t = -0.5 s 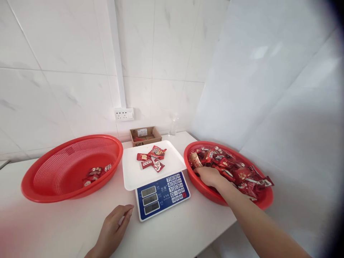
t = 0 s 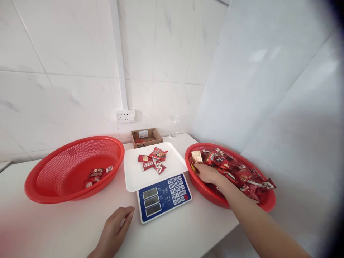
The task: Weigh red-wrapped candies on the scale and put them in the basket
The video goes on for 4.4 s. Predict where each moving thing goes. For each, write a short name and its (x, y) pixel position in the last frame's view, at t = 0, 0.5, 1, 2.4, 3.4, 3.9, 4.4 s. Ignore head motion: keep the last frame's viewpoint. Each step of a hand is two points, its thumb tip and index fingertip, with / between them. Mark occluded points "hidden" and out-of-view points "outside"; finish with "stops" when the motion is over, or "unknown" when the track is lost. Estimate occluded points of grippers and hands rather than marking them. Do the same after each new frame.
yellow-wrapped candy: (193, 166) (195, 159) (164, 164) (161, 165) (165, 167) (170, 170) (193, 183)
left hand: (131, 215)/(135, 211) (131, 213)/(135, 211) (129, 213)/(134, 211) (129, 213)/(134, 212) (131, 208)/(137, 204) (168, 169)/(167, 166) (195, 189)/(189, 177)
right hand: (196, 171)/(194, 170) (192, 161)/(192, 161) (168, 161)/(168, 155) (165, 164)/(163, 163) (191, 175)/(191, 172) (191, 176)/(190, 172) (187, 184)/(183, 173)

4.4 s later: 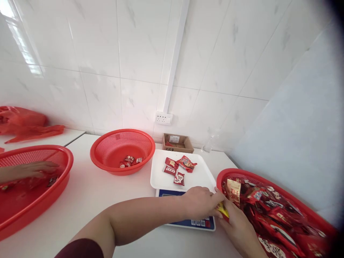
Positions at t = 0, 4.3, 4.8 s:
yellow-wrapped candy: (223, 211) hidden (244, 203)
left hand: (225, 218)/(219, 201) (154, 175)/(157, 160) (183, 179)/(180, 165)

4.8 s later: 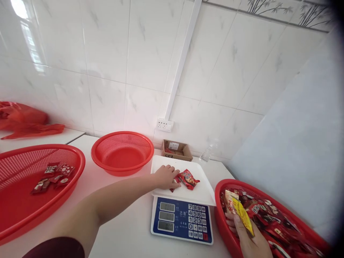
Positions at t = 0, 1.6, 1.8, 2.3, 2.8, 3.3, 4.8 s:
yellow-wrapped candy: (242, 215) (242, 215) (242, 216) (242, 216) (236, 215) (174, 177) (174, 177)
large red candy packet: (188, 178) (188, 178) (191, 180) (184, 170) (109, 151) stops
bunch of small red candies: (175, 181) (123, 160) stops
left hand: (182, 187)/(179, 173) (171, 170)/(171, 165) (188, 176)/(188, 169) (181, 172)/(182, 171) (135, 168)/(137, 167) (151, 181)/(155, 176) (160, 179)/(164, 173)
right hand: (235, 214)/(229, 213) (233, 214)/(230, 212) (233, 214)/(229, 211) (233, 215)/(229, 212) (227, 213)/(229, 208) (197, 190)/(196, 177) (193, 178)/(192, 173)

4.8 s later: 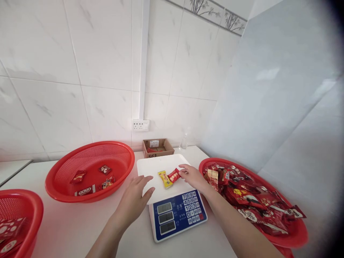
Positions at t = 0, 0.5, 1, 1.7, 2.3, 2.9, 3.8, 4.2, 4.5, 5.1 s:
small dark red candy: hidden hidden hidden hidden (231, 177) (195, 172) (165, 165) stops
small red and orange candy: hidden hidden hidden hidden hidden (187, 177) (179, 184) (175, 186) stops
small red and white candy: hidden hidden hidden hidden hidden hidden hidden hidden (229, 180) (180, 171)
right hand: (180, 172)/(178, 167) (236, 199)/(232, 185) (239, 182)/(236, 177) (231, 182)/(229, 175) (227, 181)/(224, 177) (190, 176)/(190, 173) (166, 183)/(164, 171) (216, 165)/(215, 157) (229, 181)/(227, 181) (181, 167)/(181, 162)

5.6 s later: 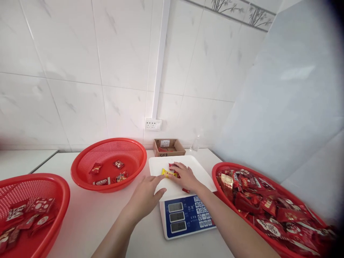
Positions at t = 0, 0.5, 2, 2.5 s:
red candy with white lettering: (177, 175) hidden (190, 179) (192, 179)
left hand: (164, 188)/(166, 177) (166, 189)/(167, 178) (194, 191)/(186, 169) (198, 192)/(194, 168)
right hand: (169, 174)/(168, 168) (172, 186)/(169, 171) (237, 208)/(233, 203) (238, 210)/(234, 204)

